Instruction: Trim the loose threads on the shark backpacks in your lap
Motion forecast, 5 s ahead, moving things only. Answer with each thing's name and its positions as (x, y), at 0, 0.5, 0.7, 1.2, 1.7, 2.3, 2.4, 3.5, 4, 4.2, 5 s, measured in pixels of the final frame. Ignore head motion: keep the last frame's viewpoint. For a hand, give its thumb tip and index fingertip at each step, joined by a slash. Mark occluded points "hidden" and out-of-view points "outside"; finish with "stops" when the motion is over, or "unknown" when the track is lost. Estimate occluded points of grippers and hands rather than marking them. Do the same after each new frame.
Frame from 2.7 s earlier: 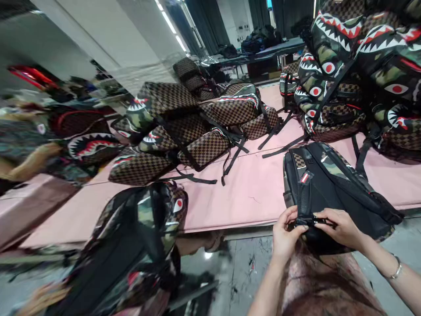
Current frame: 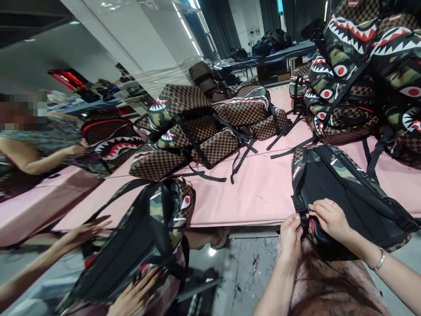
black thread snips with red ribbon: (314, 212) (308, 208) (315, 205) (329, 224) (327, 229) (342, 224) (345, 227) (344, 208) (336, 198) (331, 196) (325, 189)
left hand: (303, 216)/(304, 215) (303, 255)/(292, 230) unknown
right hand: (314, 212)/(309, 210) (304, 210)/(305, 214) (310, 208)/(311, 212) (326, 226)/(321, 222) (327, 231)/(321, 230) (338, 228)/(332, 222) (340, 230)/(334, 223) (340, 208)/(335, 207) (329, 193)/(328, 195) (324, 194)/(324, 196) (319, 190)/(319, 191)

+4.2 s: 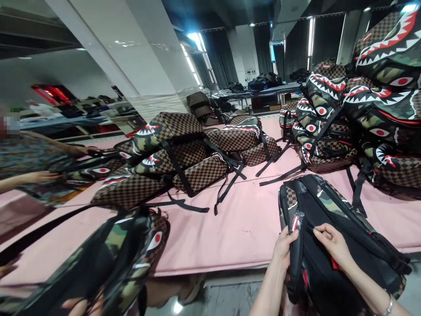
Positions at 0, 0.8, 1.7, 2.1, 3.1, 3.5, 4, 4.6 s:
shark backpack with black padded back: (332, 244) (327, 242) (317, 239) (315, 236) (318, 238) (311, 233) (310, 230) (314, 235)
black thread snips with red ribbon: (322, 233) (316, 225) (304, 210) (298, 207) (292, 214) (300, 204) (294, 207) (295, 213)
left hand: (299, 233)/(298, 226) (300, 235)/(299, 227) (285, 238)/(285, 221) (284, 238)/(285, 220) (289, 237)/(288, 217) (278, 231)/(276, 209) (279, 232)/(279, 210) (286, 231)/(281, 208)
right hand: (316, 232)/(316, 233) (310, 227)/(310, 227) (301, 214)/(302, 214) (295, 212)/(296, 212) (287, 219)/(289, 219) (299, 206)/(297, 204) (292, 210)/(290, 209) (294, 216)/(291, 215)

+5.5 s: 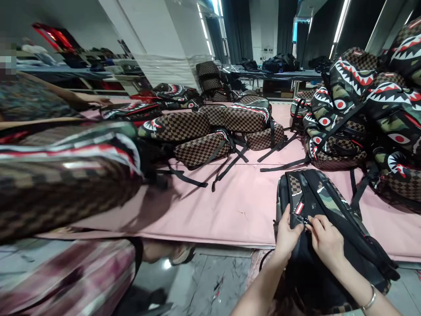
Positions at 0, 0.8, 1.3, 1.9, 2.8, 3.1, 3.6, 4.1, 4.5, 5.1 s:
shark backpack with black padded back: (326, 239) (323, 245) (330, 255) (292, 252) (291, 257) (290, 252) stops
black thread snips with red ribbon: (309, 225) (392, 261) (389, 262) (345, 295) (329, 286) (336, 303) outside (337, 279) (335, 282) (329, 281)
left hand: (305, 226)/(290, 204) (235, 223)/(233, 226) (270, 251)/(260, 236) (328, 307)/(326, 288) (303, 279)/(295, 292) (290, 258)/(294, 275) (305, 261)/(295, 268) (304, 262)/(299, 262) (306, 263)/(299, 267) (309, 264)/(302, 266)
right hand: (311, 225)/(309, 219) (382, 259)/(378, 253) (370, 271)/(368, 264) (328, 297)/(333, 303) (333, 290)/(327, 282) (330, 309)/(322, 287) (321, 309)/(312, 305) (336, 282)/(332, 273) (334, 284)/(328, 276) (332, 282)/(326, 279)

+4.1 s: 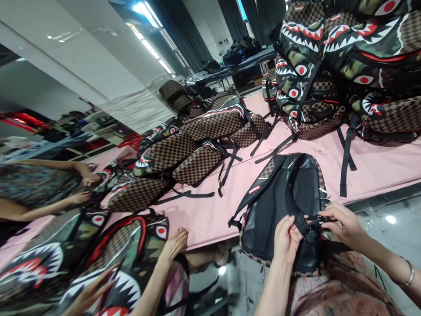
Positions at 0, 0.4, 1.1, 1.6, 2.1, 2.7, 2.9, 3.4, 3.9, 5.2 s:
black thread snips with red ribbon: (325, 219) (323, 222) (320, 223) (323, 243) (319, 236) (313, 226) (305, 228) (311, 209) (315, 209) (328, 223)
left hand: (296, 217)/(294, 219) (297, 217)/(294, 222) (299, 217)/(297, 220) (288, 208)/(290, 211) (311, 255)/(323, 246) (285, 230)/(289, 233) (293, 233)/(296, 236) (294, 239)/(303, 247) (288, 233)/(288, 228) (297, 236)/(291, 251)
right hand: (325, 222)/(320, 216) (322, 224)/(318, 220) (321, 223)/(317, 222) (322, 244)/(321, 245) unknown

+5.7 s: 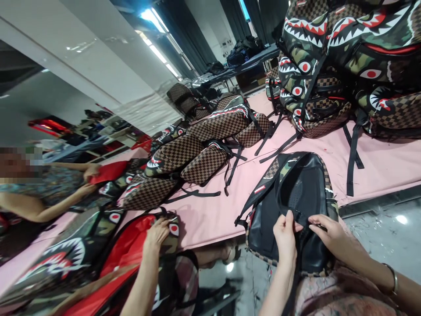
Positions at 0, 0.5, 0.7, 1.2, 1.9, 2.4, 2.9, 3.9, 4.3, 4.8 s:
shark backpack with black padded back: (293, 212) (293, 211) (293, 211) (293, 211) (293, 209) (293, 210) (293, 210) (292, 211) (291, 217) (290, 221)
black thread snips with red ribbon: (317, 226) (320, 225) (317, 230) (323, 230) (342, 238) (342, 236) (338, 240) (340, 228) (322, 216) (275, 221)
left hand: (291, 213)/(294, 225) (299, 229)/(295, 225) (304, 235)/(302, 229) (300, 229)/(302, 232) (311, 229)/(312, 232) (311, 230)/(311, 234) (307, 222)/(300, 238) (314, 230)/(313, 232) (307, 244)/(315, 248) (280, 256)/(286, 254)
right hand: (313, 225)/(308, 221) (311, 230)/(311, 228) (311, 231)/(309, 231) (317, 229)/(316, 232) (336, 243)/(332, 236) (332, 237)/(332, 241) (334, 241)/(329, 232) (334, 232)/(331, 229) (318, 221)/(317, 219) (275, 224)/(277, 219)

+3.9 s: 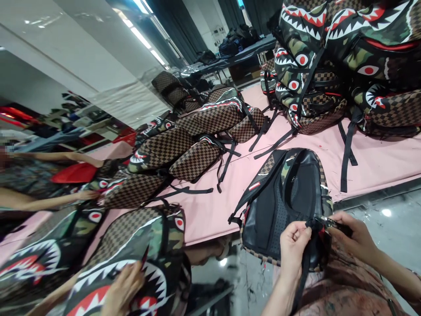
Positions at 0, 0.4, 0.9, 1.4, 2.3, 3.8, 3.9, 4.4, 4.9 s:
shark backpack with black padded back: (287, 209) (286, 215) (286, 219) (286, 218) (289, 212) (285, 217) (287, 215) (290, 212) (291, 212)
black thread snips with red ribbon: (335, 226) (318, 214) (271, 219) (272, 217) (289, 217) (300, 205) (278, 203) (253, 205) (254, 208)
left hand: (310, 228)/(309, 230) (303, 243)/(311, 246) (275, 255)/(282, 252) (243, 232)/(248, 235) (230, 194)/(232, 193) (228, 209)/(233, 207) (232, 202)/(240, 201) (239, 205)/(237, 200) (245, 211)/(245, 209)
right hand: (330, 229)/(326, 226) (314, 219)/(313, 216) (271, 223)/(272, 217) (271, 221)/(274, 216) (290, 220)/(291, 216) (295, 202)/(297, 201) (273, 202)/(274, 202) (249, 210)/(249, 209) (250, 212)/(250, 210)

